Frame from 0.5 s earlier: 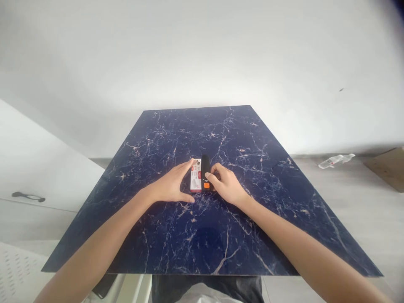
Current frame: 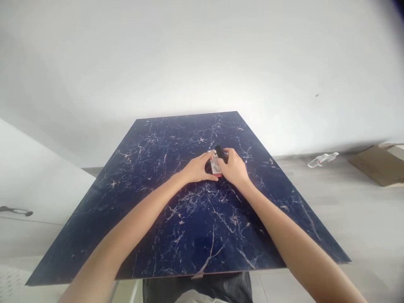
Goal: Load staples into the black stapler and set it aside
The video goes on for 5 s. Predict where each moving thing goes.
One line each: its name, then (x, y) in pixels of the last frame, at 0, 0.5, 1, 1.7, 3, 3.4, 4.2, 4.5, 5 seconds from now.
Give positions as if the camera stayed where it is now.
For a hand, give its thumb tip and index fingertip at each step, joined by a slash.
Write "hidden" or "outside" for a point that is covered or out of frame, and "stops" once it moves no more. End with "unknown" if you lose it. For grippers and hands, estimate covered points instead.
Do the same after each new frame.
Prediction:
black stapler with orange button: (221, 154) (265, 144) (263, 149) (263, 149) (263, 149) (263, 149) (258, 148) (189, 152) (129, 168)
small white printed box: (213, 155) (253, 146) (246, 145) (246, 145) (246, 145) (246, 145) (245, 146) (180, 150) (107, 162)
red and white staple box: (215, 166) (258, 153) (254, 153) (247, 153) (247, 153) (247, 153) (247, 154) (178, 159) (121, 175)
red and white staple box: (217, 175) hidden hidden (248, 160) (248, 160) (248, 160) (246, 162) (179, 168) (123, 184)
left hand: (219, 180)/(216, 150) (260, 167)/(258, 141) (222, 183)/(211, 190) (201, 193)/(201, 195) (201, 193)/(200, 194) (201, 192)/(201, 194) (122, 170)/(112, 184) (123, 167)/(120, 177) (117, 167)/(119, 160)
right hand: (222, 159)/(224, 151) (262, 145)/(262, 147) (239, 150)/(241, 160) (190, 176)/(202, 186) (191, 176)/(202, 186) (190, 176)/(201, 187) (252, 154)/(262, 144) (188, 159)/(194, 146) (132, 166)/(134, 162)

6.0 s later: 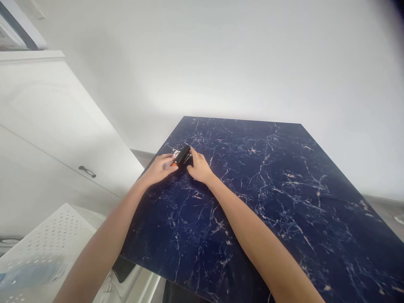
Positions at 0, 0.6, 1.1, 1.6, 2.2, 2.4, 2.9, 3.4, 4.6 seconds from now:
red and white staple box: (167, 166) (165, 166) (166, 165) hidden hidden hidden hidden (167, 165) (187, 174)
small black staple remover: (190, 161) hidden hidden hidden hidden hidden (202, 155) (204, 156) (193, 162)
silver strip of staples: hidden hidden hidden (210, 151) (205, 155) (203, 156) (200, 159) (200, 159) hidden
left hand: (176, 166)/(177, 160) (175, 167)/(176, 161) (176, 167)/(174, 164) (179, 173)/(174, 167) (179, 174)/(174, 168) (182, 171)/(176, 168) (182, 173)/(176, 170) (172, 172)/(175, 162) (188, 180)/(191, 169)
right hand: (192, 165)/(190, 147) (199, 158)/(193, 153) (203, 159)/(198, 159) (214, 153)/(213, 153) (211, 157)/(208, 153) (209, 158)/(205, 154) (201, 162)/(204, 144) (204, 159)/(202, 150) (197, 164)/(189, 159)

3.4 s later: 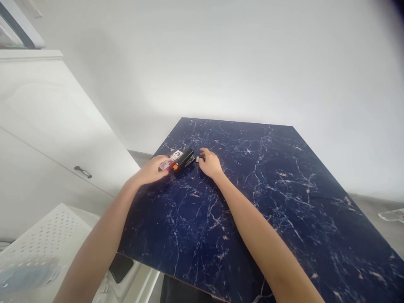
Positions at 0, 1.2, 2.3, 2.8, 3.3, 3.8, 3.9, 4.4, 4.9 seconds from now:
black stapler with orange button: (184, 161) (182, 153) (179, 155) stops
red and white staple box: (165, 165) (185, 174) (182, 164) stops
small black staple remover: (202, 157) (191, 162) (266, 200) (255, 201) (244, 203) stops
left hand: (171, 172)/(173, 162) (186, 179)/(190, 168) (169, 159)/(164, 150) (245, 199)/(251, 193) (243, 198)/(246, 200) (241, 198)/(239, 202) stops
right hand: (202, 159)/(199, 150) (195, 163)/(187, 159) (264, 197)/(253, 189) (252, 208)/(250, 183) (236, 204)/(225, 182) stops

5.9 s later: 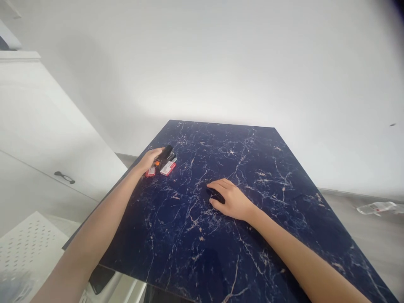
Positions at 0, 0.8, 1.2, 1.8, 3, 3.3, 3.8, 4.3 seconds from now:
black stapler with orange button: (163, 157) (203, 183) (207, 185) (208, 185) (212, 192) stops
small white printed box: (169, 161) (198, 175) (199, 175) (198, 175) (200, 179) stops
red and white staple box: (168, 168) (204, 205) stops
red and white staple box: (150, 171) (181, 198) (184, 199) stops
small black staple remover: (216, 195) (225, 191) (226, 191) (241, 197) (244, 199) (245, 201) (240, 208) (227, 216)
silver strip of staples: hidden (225, 206) (225, 206) (225, 206) (233, 199) (232, 199) (231, 199) hidden
left hand: (163, 151)/(166, 150) (194, 189)/(200, 180) (193, 181)/(200, 177) (195, 184)/(199, 179) (199, 197)/(204, 186) (199, 198)/(204, 187) (197, 193)/(202, 187) (197, 195)/(202, 186)
right hand: (213, 199)/(206, 187) (221, 192)/(216, 179) (218, 193)/(216, 185) (232, 199)/(233, 197) (240, 200)/(237, 200) (238, 200)/(237, 200) (231, 210)/(244, 213) (221, 226)/(232, 220)

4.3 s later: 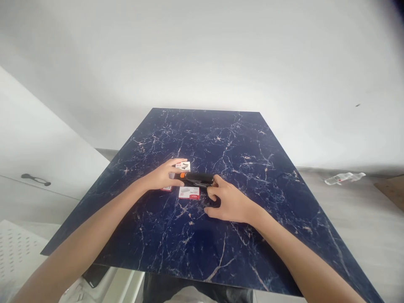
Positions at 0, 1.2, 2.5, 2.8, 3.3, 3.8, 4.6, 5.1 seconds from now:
black stapler with orange button: (197, 179) (205, 167) (207, 171) (206, 171) (203, 176) stops
red and white staple box: (189, 193) (184, 185) (198, 179) (198, 179) (193, 184) (191, 193) stops
red and white staple box: (166, 189) (166, 189) (166, 189) (166, 189) (166, 189) (168, 178) (195, 182) (195, 183)
small black staple remover: (213, 200) (209, 182) (217, 181) (217, 181) (214, 187) stops
left hand: (184, 183)/(189, 174) (183, 188)/(190, 184) (193, 187)/(200, 188) (194, 191)/(200, 182) (194, 194)/(201, 173) (176, 186)/(182, 165) (195, 194)/(198, 165) (195, 195)/(199, 168)
right hand: (208, 210)/(218, 203) (209, 187)/(207, 173) (209, 190)/(211, 163) (209, 192)/(210, 162) (207, 196)/(208, 165) stops

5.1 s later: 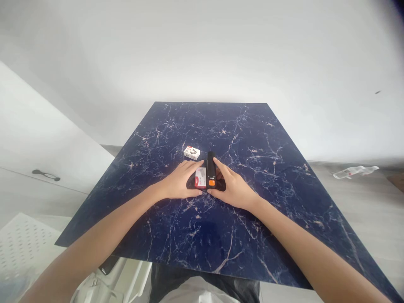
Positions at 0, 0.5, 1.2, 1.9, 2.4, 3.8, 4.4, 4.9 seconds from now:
black stapler with orange button: (211, 169) (211, 170) (211, 169) (211, 170) (233, 161) (302, 150) stops
small white printed box: (192, 152) (194, 156) (200, 159) (201, 160) (223, 153) (279, 143) stops
red and white staple box: (201, 187) (201, 187) (201, 187) (201, 188) (222, 178) (286, 163) stops
red and white staple box: (201, 177) (201, 177) (201, 177) (201, 176) (220, 166) (286, 155) stops
left hand: (201, 189)/(205, 161) (184, 163)/(194, 151) (186, 166)/(203, 164) (199, 191)/(202, 154) (220, 182)/(222, 147) (209, 171)/(210, 172) stops
right hand: (212, 190)/(213, 158) (212, 190)/(213, 157) (211, 190)/(213, 158) (211, 190)/(213, 157) (230, 172)/(234, 148) (197, 175)/(193, 155) stops

